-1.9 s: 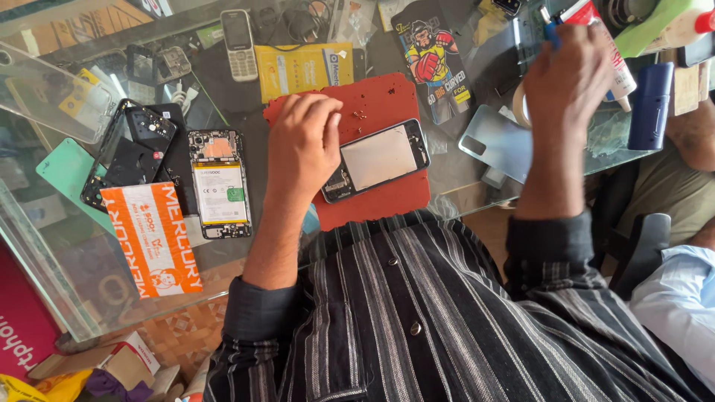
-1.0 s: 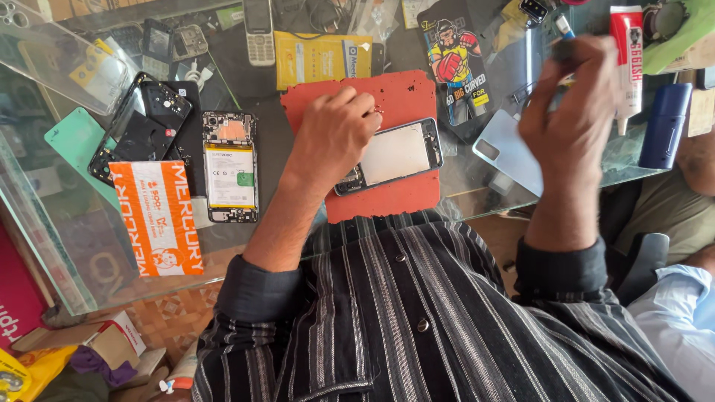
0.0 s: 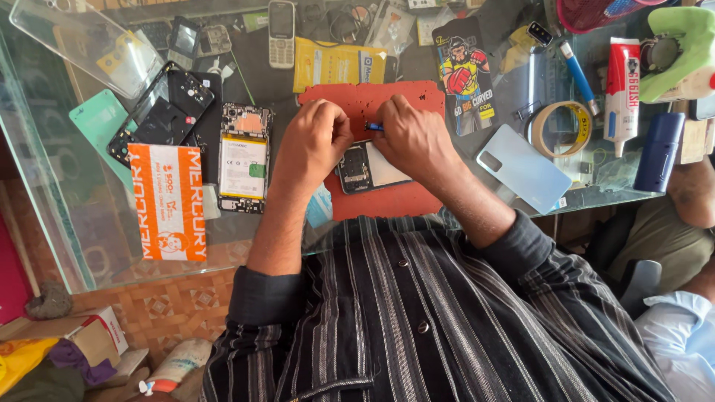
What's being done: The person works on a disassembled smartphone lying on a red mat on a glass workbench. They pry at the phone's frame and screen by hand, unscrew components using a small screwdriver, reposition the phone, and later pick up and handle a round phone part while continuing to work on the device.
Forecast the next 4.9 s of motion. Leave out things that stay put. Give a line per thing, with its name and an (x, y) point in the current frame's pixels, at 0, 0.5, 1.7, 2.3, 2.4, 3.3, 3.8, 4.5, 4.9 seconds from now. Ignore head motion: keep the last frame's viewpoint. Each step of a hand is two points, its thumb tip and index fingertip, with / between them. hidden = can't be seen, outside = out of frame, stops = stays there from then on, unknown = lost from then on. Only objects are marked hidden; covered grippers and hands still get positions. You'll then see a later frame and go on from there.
blue precision screwdriver: (378, 127) (397, 114) (397, 169) (399, 161) (469, 111) (535, 25) (477, 77) (356, 125) (347, 123)
left hand: (345, 122)/(338, 119) (340, 139)/(327, 121) (346, 163)/(326, 146) (349, 163)/(328, 151) (348, 162)/(327, 149) (342, 154)/(323, 145) (343, 154)/(330, 144) (331, 147)/(319, 133) (331, 146)/(321, 135)
right hand: (378, 133)/(388, 120) (394, 116)/(413, 109) (394, 177)/(404, 156) (404, 170)/(405, 155) (472, 113)/(481, 97) (541, 32)/(548, 24) (461, 77)/(467, 72) (360, 137)/(349, 124) (352, 135)/(345, 121)

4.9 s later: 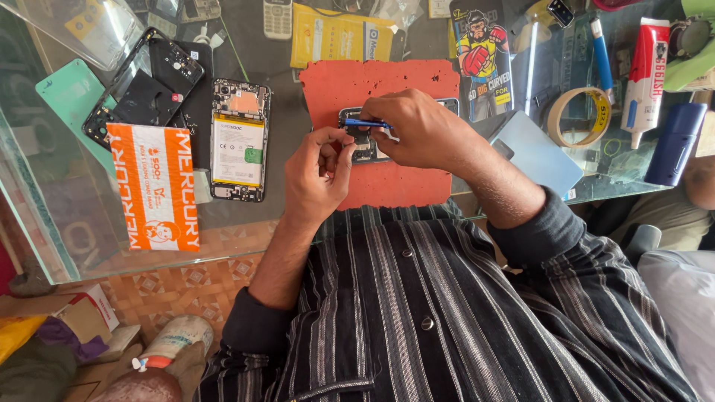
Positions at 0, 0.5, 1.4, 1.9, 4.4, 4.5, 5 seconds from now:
blue precision screwdriver: (370, 123) (374, 114) (381, 113) (593, 19) (599, 8) (575, 40) (532, 72)
left hand: (350, 146)/(340, 135) (349, 145)/(339, 142) (352, 146)/(340, 146) (358, 132)/(345, 133) (344, 90)/(339, 87) (335, 88)/(332, 80) (326, 105)/(331, 89)
right hand: (375, 136)/(368, 120) (378, 130)/(377, 113) (378, 137)/(386, 112) (578, 41)/(595, 20) (593, 8)/(598, 2) (570, 48)/(582, 50) (536, 81)/(536, 76)

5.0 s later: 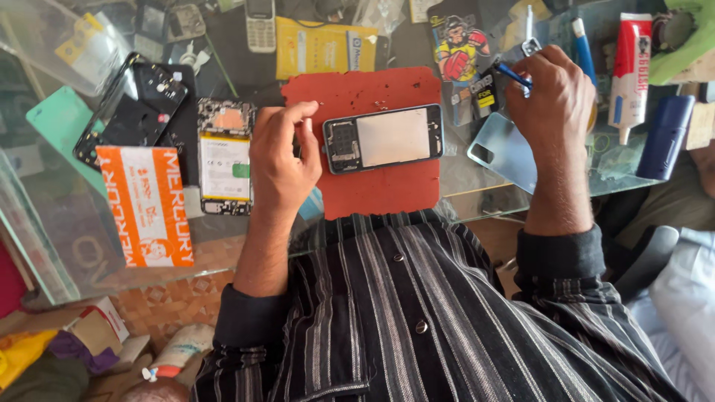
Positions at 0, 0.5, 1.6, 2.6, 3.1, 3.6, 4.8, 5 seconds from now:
blue precision screwdriver: (514, 76) (401, 166) (414, 141) (410, 184) (393, 186) (367, 173) (371, 164) (371, 163)
left hand: (306, 121)/(310, 106) (372, 192)/(366, 182) (367, 202)/(368, 190) (364, 184)/(328, 163) (362, 182)/(329, 162) (346, 179)/(330, 159) (366, 175)/(326, 123) (359, 162)/(332, 123)
right hand: (519, 84)/(518, 80) (399, 177)/(404, 169) (409, 151)/(406, 138) (396, 189)/(445, 190) (383, 188)/(417, 192) (372, 174)/(380, 172) (367, 176)/(369, 166) (379, 189)/(375, 179)

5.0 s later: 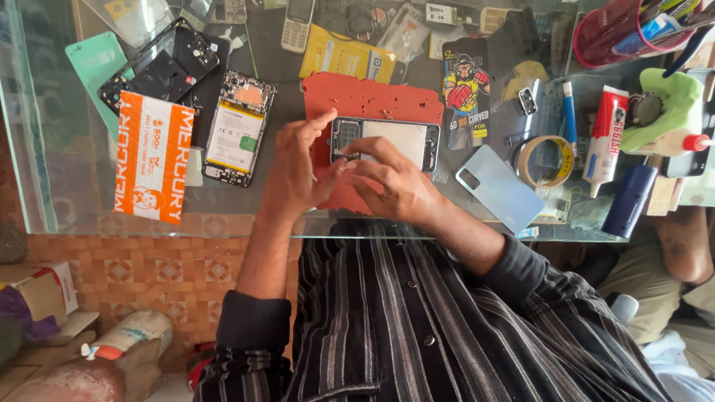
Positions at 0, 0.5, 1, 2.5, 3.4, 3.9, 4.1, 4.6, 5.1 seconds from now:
blue precision screwdriver: (355, 157) (355, 163) hidden (380, 162) (357, 146) (353, 139) (354, 137) (351, 139) (349, 145)
left hand: (345, 157)/(328, 114) (313, 105)/(309, 101) (316, 103)/(311, 104) (347, 158)/(321, 134) (325, 149)/(315, 127) (321, 143)/(316, 129) (324, 159)/(330, 150) (339, 169)/(338, 154) (342, 170)/(341, 152)
right hand: (359, 185)/(355, 170) (341, 167)/(358, 153) (347, 167)/(350, 158) (367, 168)/(408, 170) (356, 151)/(368, 146) (342, 156)/(366, 141) (335, 139)/(367, 121) (334, 142)/(358, 128) (350, 147)/(357, 136)

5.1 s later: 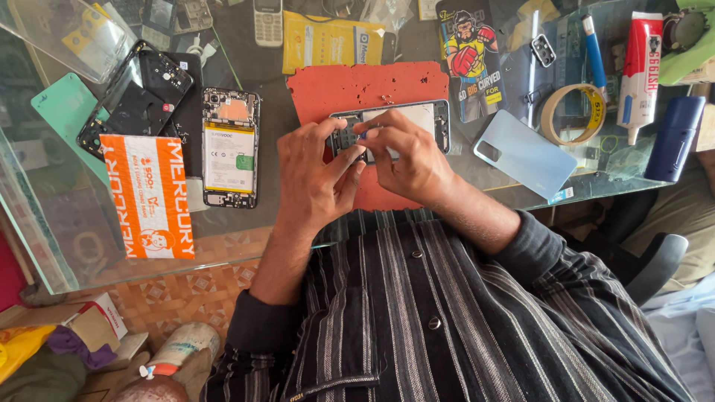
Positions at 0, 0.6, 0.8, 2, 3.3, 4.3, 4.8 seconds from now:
blue precision screwdriver: (366, 138) (538, 64) (528, 72) (403, 151) (372, 148) (335, 118) (334, 120)
left hand: (362, 165)/(358, 146) (368, 171)/(359, 142) (368, 170)/(356, 137) (378, 179)/(375, 174) (351, 152)/(345, 149) (362, 163)/(314, 107) (361, 162)/(301, 107)
right hand: (367, 139)/(375, 127) (525, 71)/(530, 73) (516, 79)/(521, 76) (400, 165)/(401, 154) (372, 154)/(388, 145) (331, 134)/(340, 102) (332, 134)/(339, 102)

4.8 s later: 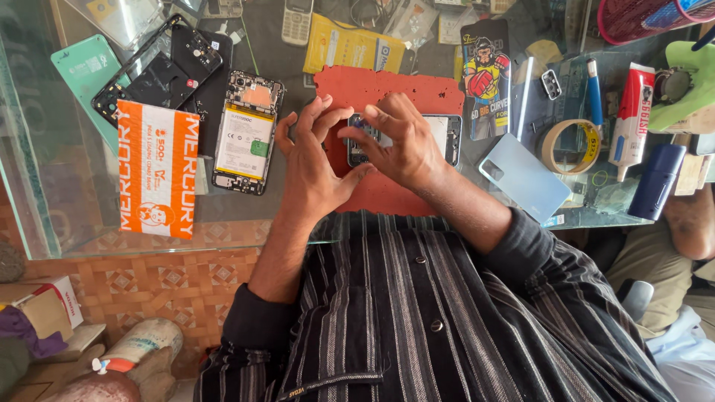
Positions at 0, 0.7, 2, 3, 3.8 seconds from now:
blue precision screwdriver: (356, 121) (356, 123) (365, 126) (534, 147) (599, 133)
left hand: (370, 167)/(325, 104) (368, 167)/(331, 108) (378, 177)/(348, 113) (402, 114)/(397, 114) (441, 187)/(450, 142)
right hand: (350, 135)/(368, 103) (347, 139)/(366, 113) (364, 132)/(388, 111) (510, 151)/(570, 135) (583, 150)/(639, 128)

